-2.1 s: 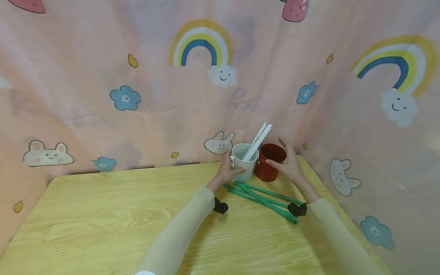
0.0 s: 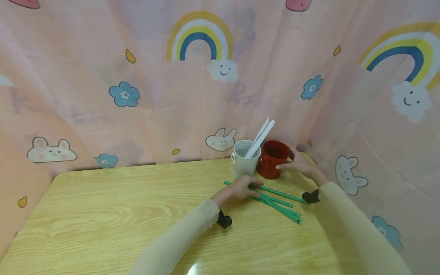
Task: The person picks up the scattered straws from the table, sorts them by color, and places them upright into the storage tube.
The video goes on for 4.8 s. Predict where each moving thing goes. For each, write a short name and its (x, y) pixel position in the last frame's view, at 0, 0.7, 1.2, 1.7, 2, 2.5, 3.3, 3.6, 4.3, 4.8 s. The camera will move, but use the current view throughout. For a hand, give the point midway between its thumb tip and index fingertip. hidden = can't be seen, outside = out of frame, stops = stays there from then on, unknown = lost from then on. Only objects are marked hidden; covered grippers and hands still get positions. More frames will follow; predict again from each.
green wrapped straw: (269, 201) (267, 200) (266, 202) (264, 203) (256, 193) (269, 171) (272, 140) (269, 132) (266, 122) (275, 123)
left hand: (267, 189) (264, 193) (263, 196) (259, 196) (263, 190) (267, 179) (274, 150) (273, 141) (272, 132) (279, 133)

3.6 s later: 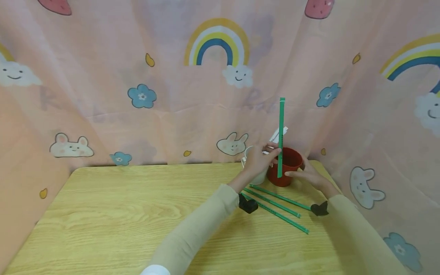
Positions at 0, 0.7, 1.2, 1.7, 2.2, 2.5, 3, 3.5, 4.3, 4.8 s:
green wrapped straw: (281, 138) (279, 128) (288, 130) (291, 142) (281, 151) (276, 153) stops
left hand: (286, 148) (285, 139) (291, 140) (293, 152) (291, 147) (289, 147) (286, 157) (284, 180) (278, 206) (274, 210)

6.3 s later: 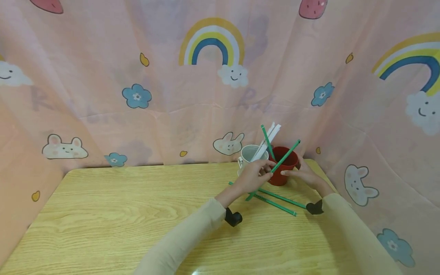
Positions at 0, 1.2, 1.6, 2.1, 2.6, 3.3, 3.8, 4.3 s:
green wrapped straw: (274, 170) (274, 133) (272, 144) (271, 151) stops
left hand: (280, 169) (282, 135) (279, 143) (278, 146) (271, 146) (279, 188) (274, 196) (269, 202)

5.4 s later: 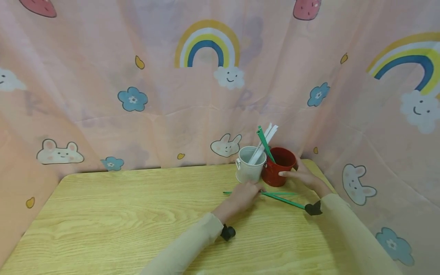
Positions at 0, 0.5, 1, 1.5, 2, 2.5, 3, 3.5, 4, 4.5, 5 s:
green wrapped straw: (260, 193) (267, 179) (267, 161) (267, 146) (263, 137) (266, 145) (269, 152) stops
left hand: (269, 192) (275, 179) (273, 159) (273, 143) (269, 136) (270, 143) (271, 148) (275, 159) (281, 178) (278, 190) (266, 194)

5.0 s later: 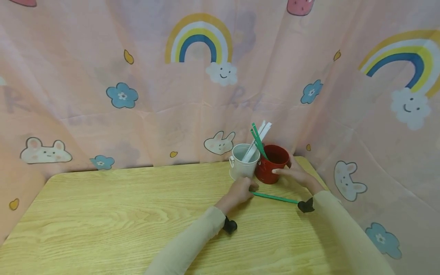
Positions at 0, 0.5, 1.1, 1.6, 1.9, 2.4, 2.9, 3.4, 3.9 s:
green wrapped straw: (268, 196) (264, 198) (263, 198) (258, 191) (258, 191) (259, 172) (262, 151) (262, 141) (257, 140)
left hand: (260, 191) (263, 195) (264, 194) (262, 190) (259, 190) (265, 174) (271, 153) (271, 142) (267, 140)

